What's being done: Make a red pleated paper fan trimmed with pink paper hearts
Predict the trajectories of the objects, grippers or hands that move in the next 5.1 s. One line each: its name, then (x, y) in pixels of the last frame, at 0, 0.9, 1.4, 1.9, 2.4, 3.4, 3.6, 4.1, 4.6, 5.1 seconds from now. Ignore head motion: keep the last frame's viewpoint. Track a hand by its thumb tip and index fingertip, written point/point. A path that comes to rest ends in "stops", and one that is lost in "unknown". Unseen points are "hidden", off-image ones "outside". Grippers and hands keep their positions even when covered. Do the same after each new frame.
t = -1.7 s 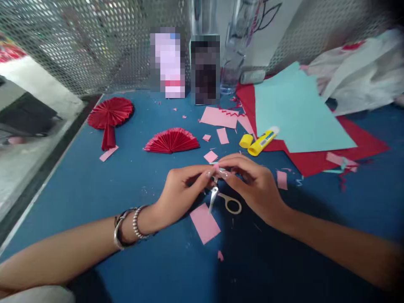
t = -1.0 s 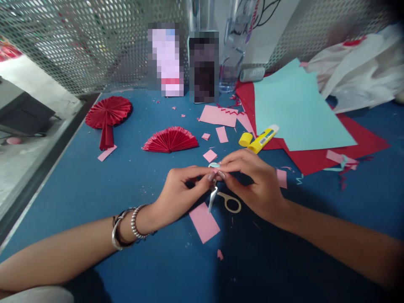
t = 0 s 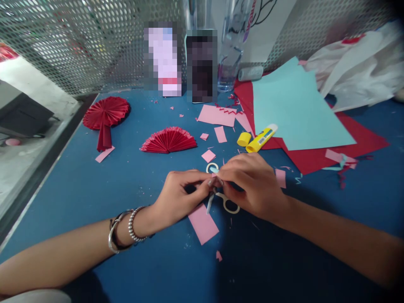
left hand: (214, 182)/(220, 185) (215, 181)/(221, 185) (213, 178)/(221, 180) (217, 183)/(227, 180) (214, 183)/(217, 191) (216, 170)/(224, 172) (216, 170)/(218, 183) (218, 174)/(215, 182) (217, 174)/(225, 176) (217, 178)/(223, 176)
right hand: (222, 181)/(219, 182) (224, 182)/(216, 178) (225, 178)/(216, 176) (225, 176)/(218, 177) (219, 178)/(215, 177) (227, 173)/(225, 177) (226, 176)/(224, 178) (223, 181)/(214, 184) (227, 176)/(223, 178) (222, 172)/(221, 174)

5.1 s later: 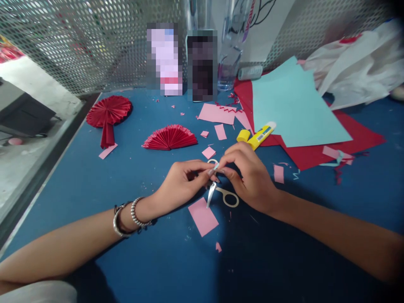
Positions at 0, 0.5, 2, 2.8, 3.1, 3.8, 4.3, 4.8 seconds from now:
small folded pink paper piece: (215, 167) (215, 166) (215, 166) (212, 167) (214, 164) (196, 159) (191, 148) (187, 147)
left hand: (216, 172)/(223, 171) (215, 172)/(222, 166) (217, 168)/(224, 177) (218, 171)/(219, 184) (218, 170)/(219, 181) (196, 157)/(199, 170) (190, 148)/(198, 161) (187, 147)/(195, 160)
right hand: (222, 167)/(220, 169) (219, 161)/(215, 163) (217, 164)/(218, 170) (212, 161)/(216, 172) (217, 158)/(222, 171) (225, 190)/(209, 184) (237, 184)/(220, 175) (233, 181)/(221, 182)

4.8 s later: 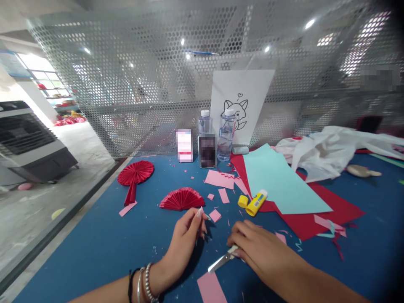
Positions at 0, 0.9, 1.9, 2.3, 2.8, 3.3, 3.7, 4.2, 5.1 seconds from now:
small folded pink paper piece: (201, 210) (206, 215) (213, 226) (212, 226) (214, 230) (215, 231) (214, 229) (215, 221) (223, 233)
white-handled scissors: (229, 256) (225, 242) (225, 250) (224, 248) (225, 251) (226, 250) (226, 248) (226, 243) (244, 227)
left hand: (202, 211)/(207, 223) (205, 216)/(207, 233) (213, 229)/(213, 246) (214, 230)/(213, 247) (217, 233)/(216, 252) (217, 234)/(217, 252) (217, 232)/(217, 250) (215, 226)/(216, 243) (223, 235)/(223, 254)
right hand: (242, 249)/(231, 249) (220, 260)/(220, 255) (223, 270)/(223, 267) (224, 271)/(226, 267) (225, 274)/(228, 269) (225, 272)/(231, 269) (221, 270)/(225, 266) (218, 258)/(220, 257) (227, 238)/(235, 229)

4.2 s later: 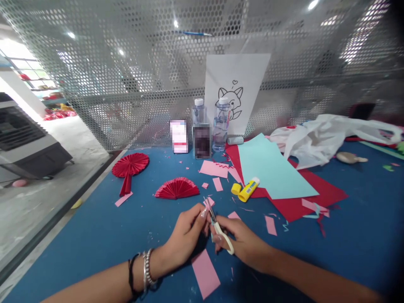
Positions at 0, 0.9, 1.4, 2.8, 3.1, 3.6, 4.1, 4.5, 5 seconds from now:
small folded pink paper piece: (207, 207) (214, 218) (216, 217) (217, 215) (211, 210) (212, 209) (214, 208) (214, 214) (220, 216)
white-handled scissors: (217, 226) (234, 211) (233, 206) (233, 205) (234, 205) (234, 206) (235, 204) (234, 207) (234, 202)
left hand: (207, 212)/(208, 227) (214, 219)/(214, 236) (215, 223)/(218, 227) (218, 218)/(222, 233) (211, 213)/(214, 226) (212, 211)/(217, 224) (214, 209)/(219, 222) (217, 218)/(222, 234) (221, 224)/(228, 218)
right hand: (209, 240)/(212, 239) (217, 222)/(226, 213) (220, 214)/(225, 208) (220, 209)/(226, 209) (220, 210)/(221, 209) (222, 211)/(224, 209) (221, 209)/(224, 208) (217, 217)/(226, 210) (219, 209)/(227, 205)

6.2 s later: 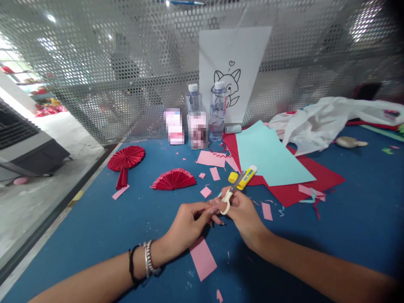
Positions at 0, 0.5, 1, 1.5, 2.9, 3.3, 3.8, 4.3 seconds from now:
small folded pink paper piece: (213, 206) (210, 207) (203, 200) (201, 201) (202, 202) (203, 202) (206, 208) (208, 209)
white-handled scissors: (229, 194) (230, 198) (217, 213) (214, 223) (215, 223) (215, 223) (218, 226) (220, 225)
left hand: (216, 208)/(222, 218) (212, 208)/(216, 221) (203, 205)/(206, 215) (202, 205)/(203, 217) (203, 205)/(205, 218) (203, 206)/(205, 219) (208, 211)/(208, 225) (209, 212)/(210, 226)
right hand: (213, 200)/(225, 199) (215, 200)/(222, 193) (205, 227)/(213, 226) (207, 241)/(213, 238) (208, 244)/(212, 240) (209, 245)/(216, 240) (209, 246)/(223, 241) (212, 236)/(223, 244)

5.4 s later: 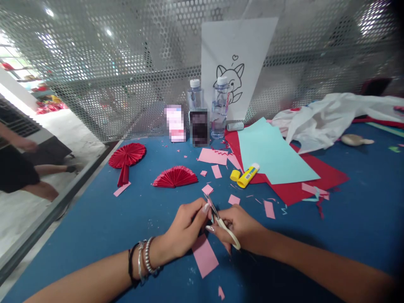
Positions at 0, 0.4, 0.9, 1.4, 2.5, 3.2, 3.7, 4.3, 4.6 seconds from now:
white-handled scissors: (221, 222) (221, 222) (222, 223) (229, 202) stops
left hand: (208, 206)/(209, 222) (208, 212)/(205, 221) (203, 209)/(202, 220) (207, 215)/(207, 223) (211, 214)/(209, 226) (212, 207)/(217, 226) stops
right hand: (211, 232)/(224, 240) (212, 230)/(222, 239) (211, 235)/(216, 235) (214, 205)/(210, 208) (213, 202)/(217, 213) (214, 201)/(218, 210) stops

